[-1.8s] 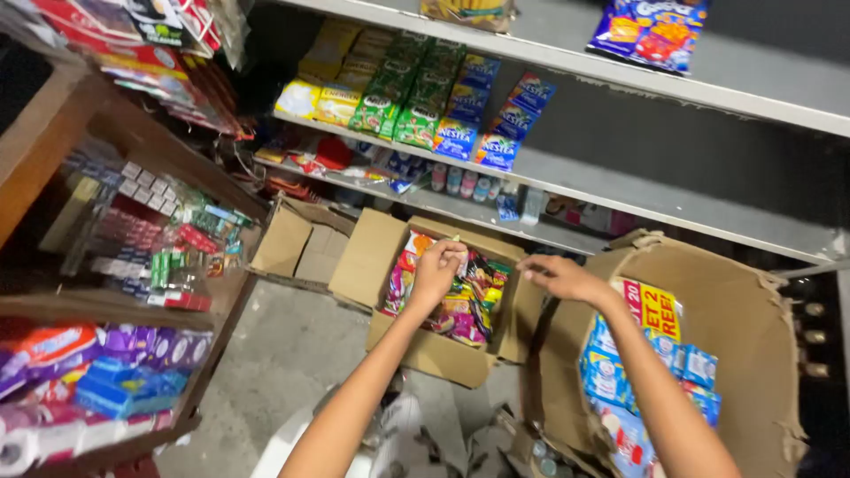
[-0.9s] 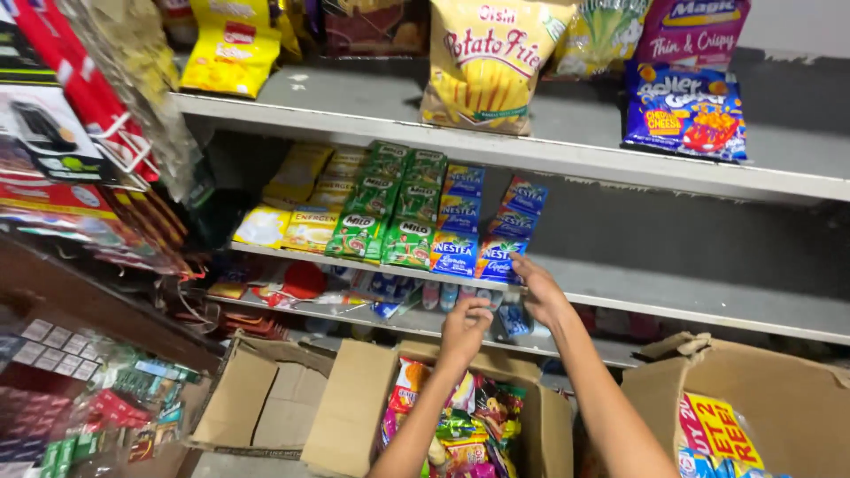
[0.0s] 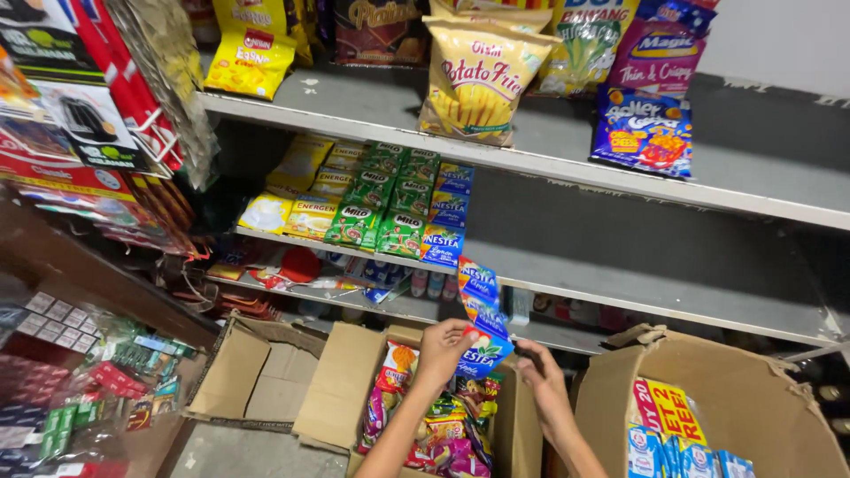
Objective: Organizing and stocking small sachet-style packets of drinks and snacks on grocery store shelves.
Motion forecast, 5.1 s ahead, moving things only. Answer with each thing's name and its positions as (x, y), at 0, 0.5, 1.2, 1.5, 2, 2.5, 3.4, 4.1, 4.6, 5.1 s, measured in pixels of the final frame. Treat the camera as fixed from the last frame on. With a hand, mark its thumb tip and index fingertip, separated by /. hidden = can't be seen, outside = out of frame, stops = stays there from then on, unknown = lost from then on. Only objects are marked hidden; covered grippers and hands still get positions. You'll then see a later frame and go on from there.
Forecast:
blue Nestea Apple sachet strip: (482, 321) outside hidden hidden outside outside outside outside hidden hidden
left hand: (476, 336)/(475, 329) (523, 379)/(524, 362) (666, 434)/(653, 413) (663, 440)/(654, 425) outside outside outside outside (564, 452)/(554, 434) (410, 358)/(403, 344)
right hand: (520, 363)/(516, 350) (558, 411)/(545, 375) (657, 443)/(619, 422) outside/(679, 466) outside outside outside outside (670, 471)/(655, 454) (472, 351)/(468, 328)

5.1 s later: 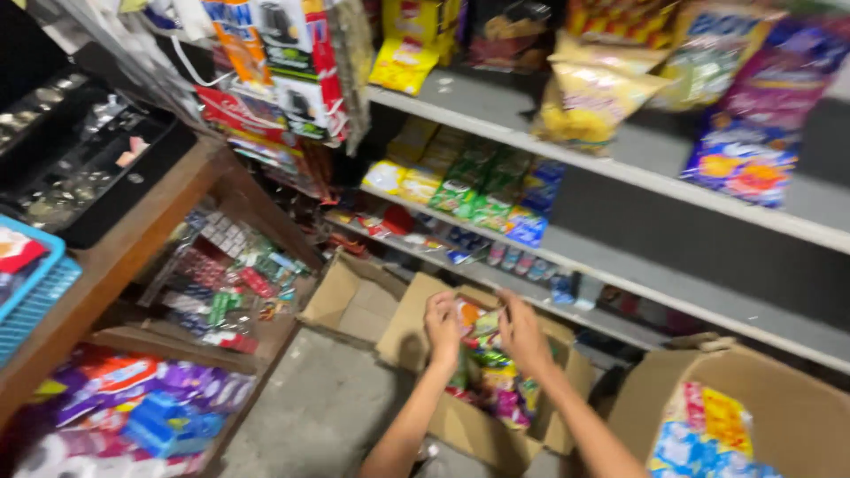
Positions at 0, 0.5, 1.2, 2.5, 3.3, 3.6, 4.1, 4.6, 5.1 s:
green Milo sachet strip: (465, 179) (465, 179) (466, 171) (437, 312) (514, 335) (504, 337) (426, 327) (447, 315) (480, 345)
left hand: (454, 307)/(451, 295) (425, 251)/(428, 244) (421, 243)/(426, 240) (429, 304)/(430, 298) (494, 282)/(497, 268) (463, 314)/(466, 304) (384, 329)/(383, 317) (412, 253)/(411, 237) (439, 286)/(479, 301)
right hand: (501, 310)/(501, 291) (466, 230)/(465, 229) (462, 205)/(474, 214) (459, 423)/(459, 415) (509, 397)/(502, 396) (517, 318)/(489, 325) (447, 292)/(436, 282) (480, 299)/(454, 297) (482, 342)/(479, 324)

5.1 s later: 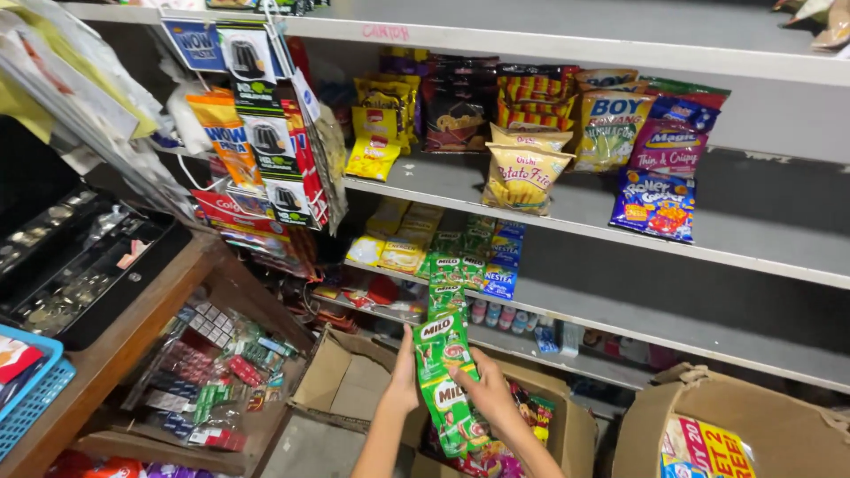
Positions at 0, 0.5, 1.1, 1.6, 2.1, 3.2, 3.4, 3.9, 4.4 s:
green Milo sachet strip: (448, 372) (448, 369) (439, 334) (394, 398) (373, 381) (497, 369) (525, 377) (658, 416) (815, 415)
left hand: (409, 326)/(447, 337) (442, 319)/(440, 313) (439, 336)/(431, 309) (390, 421)/(380, 382) (347, 380)/(321, 342) (476, 341)/(485, 325) (516, 365)/(516, 326) (672, 426)/(659, 350) outside
right hand: (449, 369)/(447, 355) (455, 382)/(455, 367) (457, 324)/(435, 321) (418, 348)/(407, 347) (417, 337)/(413, 296) (492, 377)/(510, 329) (521, 385)/(545, 346) (684, 448)/(726, 390) outside/(813, 378)

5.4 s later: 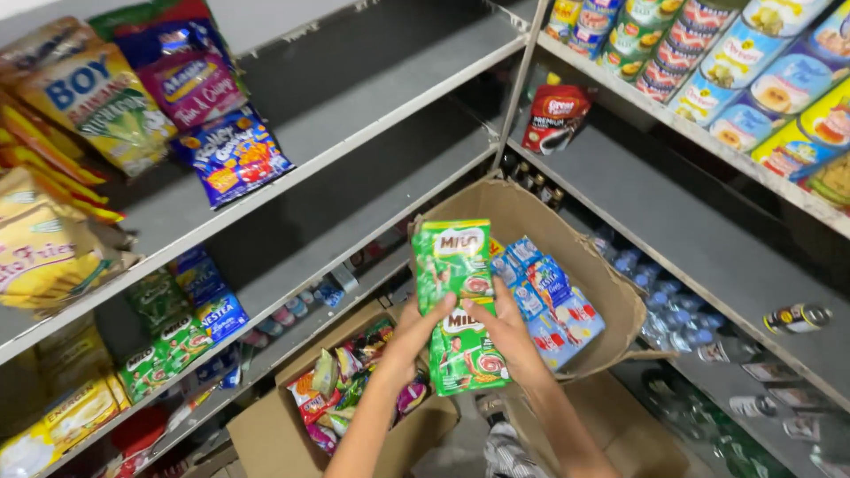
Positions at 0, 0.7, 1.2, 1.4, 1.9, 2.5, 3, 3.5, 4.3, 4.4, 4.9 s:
green Milo sachet strip: (460, 305) (520, 361) (535, 323) (527, 318) (485, 269) (454, 240) (442, 254) (439, 251) (445, 258) stops
left hand: (448, 295)/(429, 279) (502, 351)/(508, 360) (528, 330)/(521, 333) (521, 320)/(516, 323) (495, 284)/(476, 282) (442, 253)/(416, 251) (423, 263)/(423, 283) (426, 266)/(413, 270) (444, 313)/(441, 309) (434, 326)/(434, 325) (397, 375)/(401, 372)
right hand: (467, 301)/(471, 277) (527, 364)/(523, 344) (541, 330)/(540, 308) (538, 317)/(527, 327) (494, 284)/(489, 286) (463, 264)/(460, 269) (455, 259)/(453, 266) (452, 259)/(453, 266) (477, 270)/(469, 271) (479, 285)/(471, 286) (447, 310)/(437, 308)

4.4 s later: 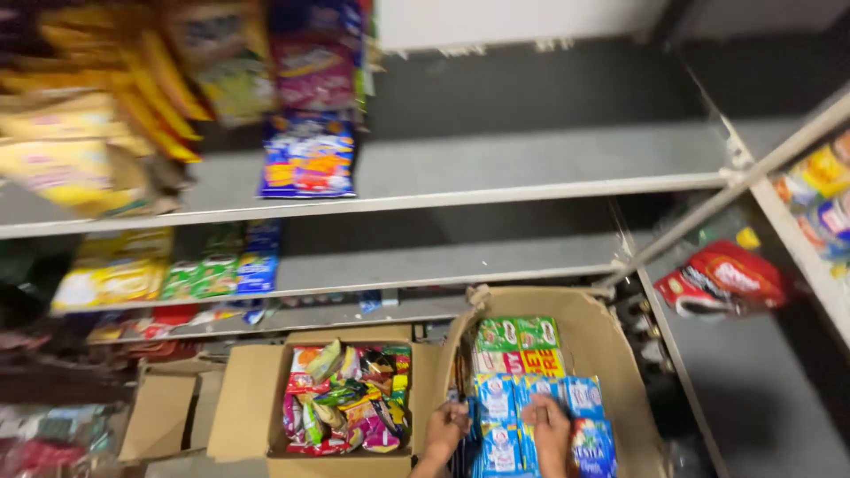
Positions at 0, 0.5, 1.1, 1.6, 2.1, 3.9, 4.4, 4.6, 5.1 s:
green Milo sachet strip: (219, 262) (219, 262) (219, 262) (219, 262) (219, 262) (284, 432) outside outside outside
left hand: (465, 409)/(466, 407) (394, 441)/(399, 439) (315, 408)/(327, 412) (265, 338)/(259, 331) (245, 317)/(235, 307) (304, 404)/(304, 398) outside/(282, 468) outside outside
right hand: (541, 403)/(532, 396) (488, 410)/(479, 399) (406, 399)/(400, 389) (304, 351)/(305, 343) (262, 318)/(265, 300) unknown

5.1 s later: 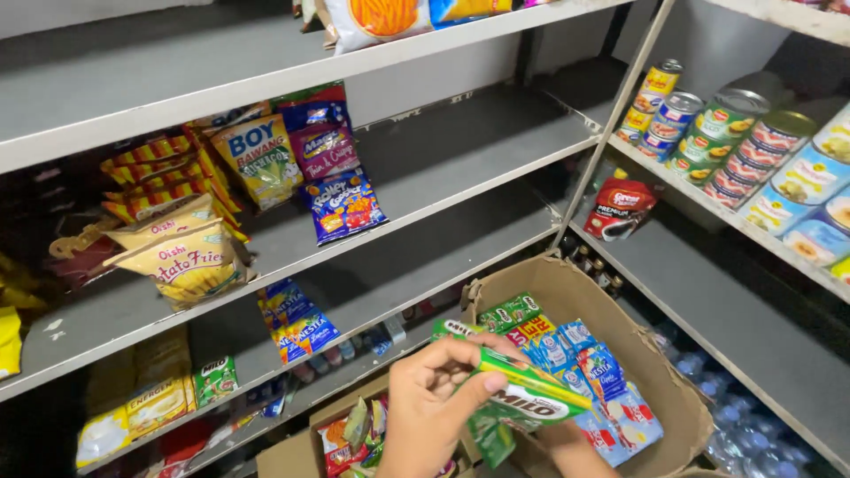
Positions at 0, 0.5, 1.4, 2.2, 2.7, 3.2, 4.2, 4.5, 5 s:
green Milo sachet strip: (511, 392) (484, 337) (438, 302) (533, 276) (543, 268) (515, 258) (447, 263) (450, 288) (476, 297)
left hand: (500, 377)/(493, 365) (463, 299)/(453, 286) (406, 208)/(406, 202) (509, 176)/(503, 171) (527, 181)/(535, 182) (503, 175)/(509, 160) (398, 194)/(396, 183) (404, 201)/(403, 187) (429, 205)/(433, 200)
right hand: (446, 341)/(441, 312) (517, 298)/(504, 290) (493, 286)/(475, 276) (536, 227)/(530, 196) (556, 213)/(558, 191) (591, 256)/(580, 198) (540, 307)/(509, 316) (510, 329)/(462, 329) (556, 282)/(519, 249)

